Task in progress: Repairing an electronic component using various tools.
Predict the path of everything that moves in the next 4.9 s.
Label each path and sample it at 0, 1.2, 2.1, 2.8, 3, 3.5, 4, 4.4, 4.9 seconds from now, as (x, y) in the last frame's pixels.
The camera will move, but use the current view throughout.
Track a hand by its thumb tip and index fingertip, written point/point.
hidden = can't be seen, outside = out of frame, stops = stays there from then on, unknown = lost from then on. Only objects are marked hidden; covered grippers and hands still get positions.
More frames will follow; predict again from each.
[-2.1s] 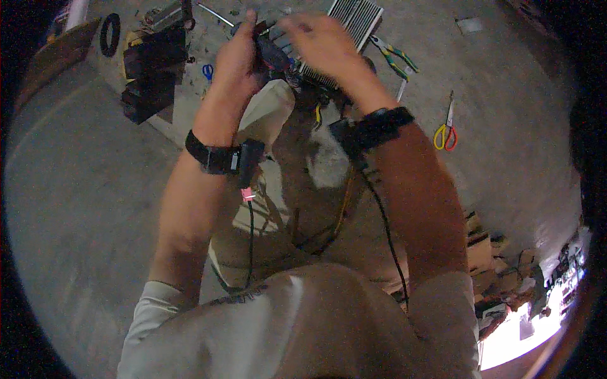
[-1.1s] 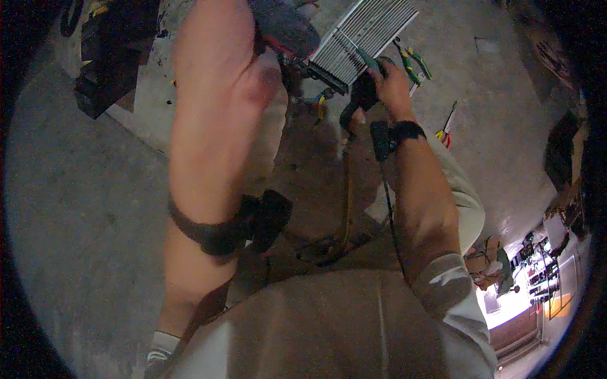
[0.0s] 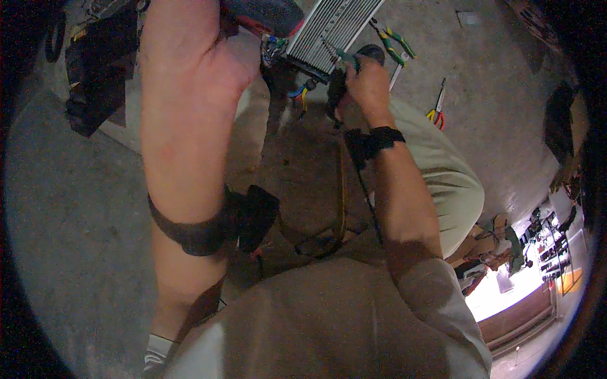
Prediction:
black and red screwdriver: (258, 9) (254, 7) (280, 4) (285, 8) (290, 5) (264, 4) (252, 21) (259, 8) (255, 14)
green-handled screwdriver: (345, 57) (321, 54) hidden hidden hidden (342, 34) (346, 36) hidden hidden
right hand: (345, 63)/(356, 61) (324, 52)/(330, 54) (310, 35)/(312, 36) (323, 37)/(325, 36) (321, 36)/(326, 34) (336, 42)/(344, 30) (335, 42)/(348, 37) (335, 34)/(346, 31) (332, 32)/(345, 21)

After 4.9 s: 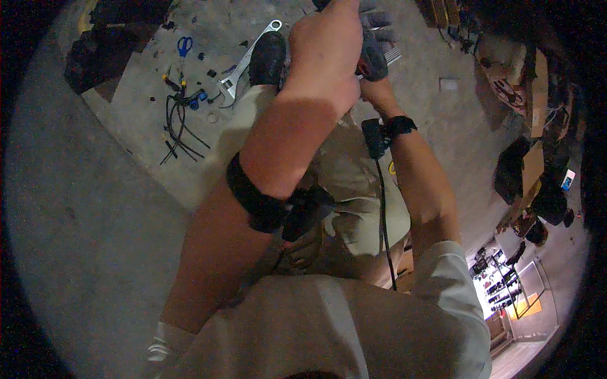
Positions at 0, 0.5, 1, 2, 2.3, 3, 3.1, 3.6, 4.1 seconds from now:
black and red screwdriver: (370, 52) (396, 63) (408, 77) (374, 88) (374, 88) (371, 86) (371, 85) (372, 86) (364, 88)
left hand: outside/(377, 4) (389, 1)/(354, 22) (437, 139)/(420, 124) (451, 167)/(435, 162) (448, 171)/(432, 167) (450, 174)/(436, 169) stops
right hand: (346, 75)/(357, 67) (421, 27)/(382, 30) (413, 78)/(414, 77) (373, 91)/(377, 86) (372, 91)/(376, 86) (371, 89)/(373, 82) (371, 90)/(373, 83) (372, 92)/(375, 84) (365, 99)/(366, 91)

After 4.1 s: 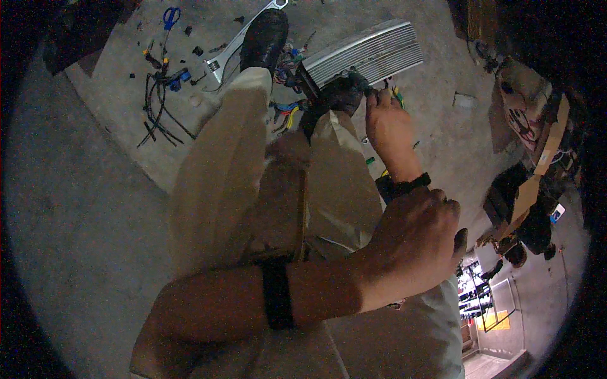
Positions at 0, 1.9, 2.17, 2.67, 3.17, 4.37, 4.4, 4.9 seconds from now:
black and red screwdriver: (373, 93) (376, 88) (377, 85) (377, 84) (376, 81) (377, 87) stops
left hand: (457, 236)/(444, 223) (474, 225)/(458, 205) (472, 217)/(454, 200) (473, 231)/(452, 207) (471, 216)/(452, 201) (476, 210)/(453, 196) (478, 208)/(455, 194) (470, 215)/(449, 197)
right hand: (372, 106)/(374, 97) (376, 98)/(376, 91) (376, 88)/(379, 86) (372, 80)/(379, 81) (376, 90)/(379, 87) (372, 85)/(382, 89) (371, 84)/(382, 89) (374, 94)/(378, 89)

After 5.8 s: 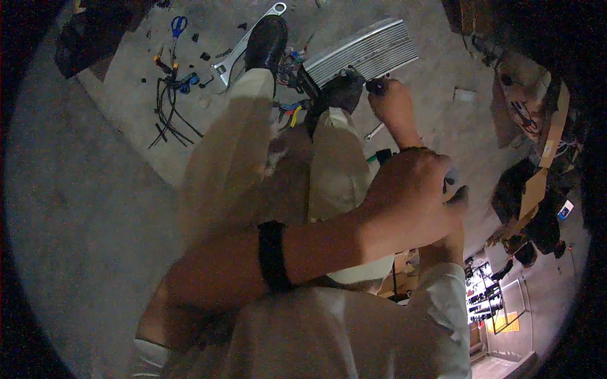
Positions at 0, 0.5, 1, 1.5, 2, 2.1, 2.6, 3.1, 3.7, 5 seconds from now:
right hand: (371, 90)/(376, 83) (363, 95)/(364, 92) (362, 93)/(370, 90) (365, 91)/(369, 92) (373, 93)/(378, 81) (376, 98)/(374, 87) (371, 85)/(373, 93) (375, 99)/(375, 86) (367, 87)/(369, 87) (377, 101)/(375, 87)

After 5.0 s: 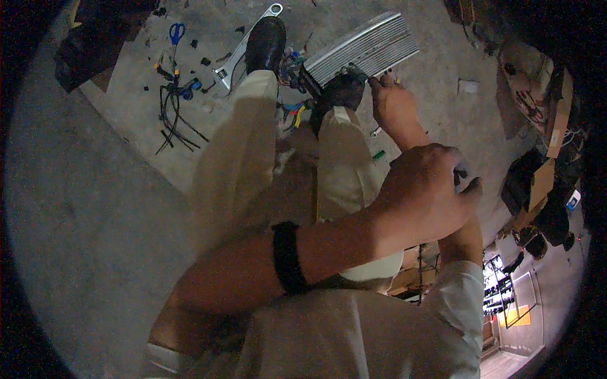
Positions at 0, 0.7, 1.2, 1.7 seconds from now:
right hand: (381, 97)/(378, 83) (369, 84)/(377, 82) (378, 98)/(369, 84) (374, 80)/(374, 85)

